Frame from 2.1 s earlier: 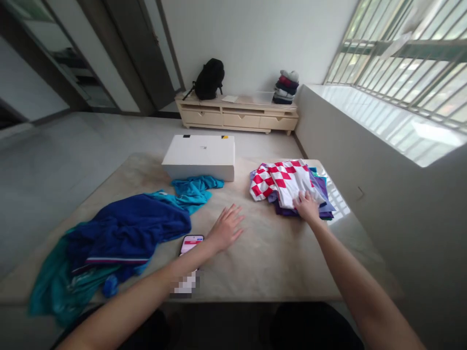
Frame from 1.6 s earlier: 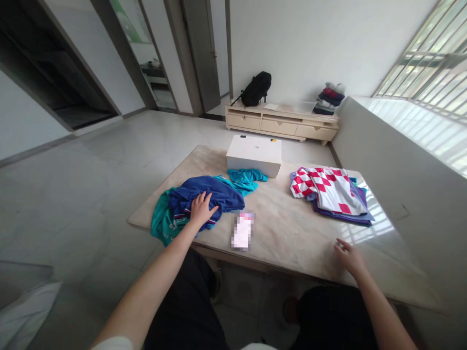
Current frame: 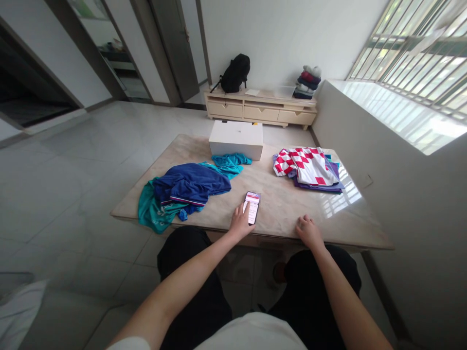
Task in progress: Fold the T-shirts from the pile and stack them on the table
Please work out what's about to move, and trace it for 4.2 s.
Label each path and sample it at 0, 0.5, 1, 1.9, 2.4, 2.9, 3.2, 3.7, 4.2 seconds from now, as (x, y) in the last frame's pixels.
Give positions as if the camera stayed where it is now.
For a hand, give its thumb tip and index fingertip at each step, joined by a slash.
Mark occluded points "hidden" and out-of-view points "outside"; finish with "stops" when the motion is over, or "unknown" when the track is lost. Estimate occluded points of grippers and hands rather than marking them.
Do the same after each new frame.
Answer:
turquoise T-shirt: (231, 163) (231, 163) (231, 163) (251, 86) (267, 209) (283, 198) (282, 218) (331, 221) (325, 215)
left hand: (253, 225)/(249, 201) (248, 216)/(241, 199) (236, 186)/(236, 183) (228, 77)/(235, 67) (217, 155)/(231, 154) (211, 157)/(216, 165) (222, 175)/(226, 151) (245, 192)/(253, 190) (240, 207)/(254, 197)
right hand: (298, 226)/(299, 218) (299, 225)/(299, 218) (299, 225)/(298, 219) (289, 209)/(292, 199) unknown

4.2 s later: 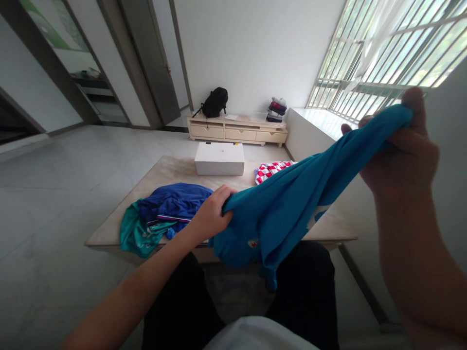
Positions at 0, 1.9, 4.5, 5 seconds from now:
turquoise T-shirt: (288, 204) (322, 118) (296, 216) (297, 220)
left hand: (229, 210)/(240, 201) (264, 68)/(259, 75) (262, 195)/(265, 193) (280, 177)/(277, 174)
right hand: (381, 126)/(413, 94) (414, 95)/(430, 92) (349, 249)/(347, 247) (350, 247)/(347, 246)

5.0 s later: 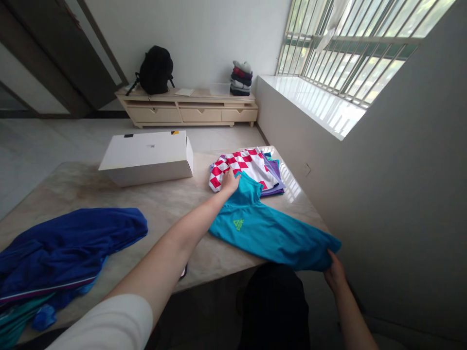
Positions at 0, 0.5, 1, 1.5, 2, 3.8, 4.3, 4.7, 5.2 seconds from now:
turquoise T-shirt: (266, 228) (266, 228) (273, 230) (236, 224) (234, 220) (208, 163) (244, 170) (242, 176) (242, 176)
dark blue T-shirt: (69, 253) (69, 253) (69, 253) (69, 253) (69, 253) (69, 253) (69, 253) (83, 252) (77, 249)
left hand: (241, 176)/(237, 172) (245, 177)/(245, 169) (236, 232)/(235, 214) (210, 333)/(219, 318) (227, 248)/(228, 230) (215, 109)/(213, 111) (205, 223)/(210, 216) (48, 283)/(42, 270) (28, 287)/(28, 281)
right hand: (326, 250)/(323, 245) (324, 249)/(319, 245) (343, 238)/(343, 234) (209, 210)/(216, 197) (261, 234)/(267, 229) (244, 161)/(245, 161) (268, 178)/(269, 178) unknown

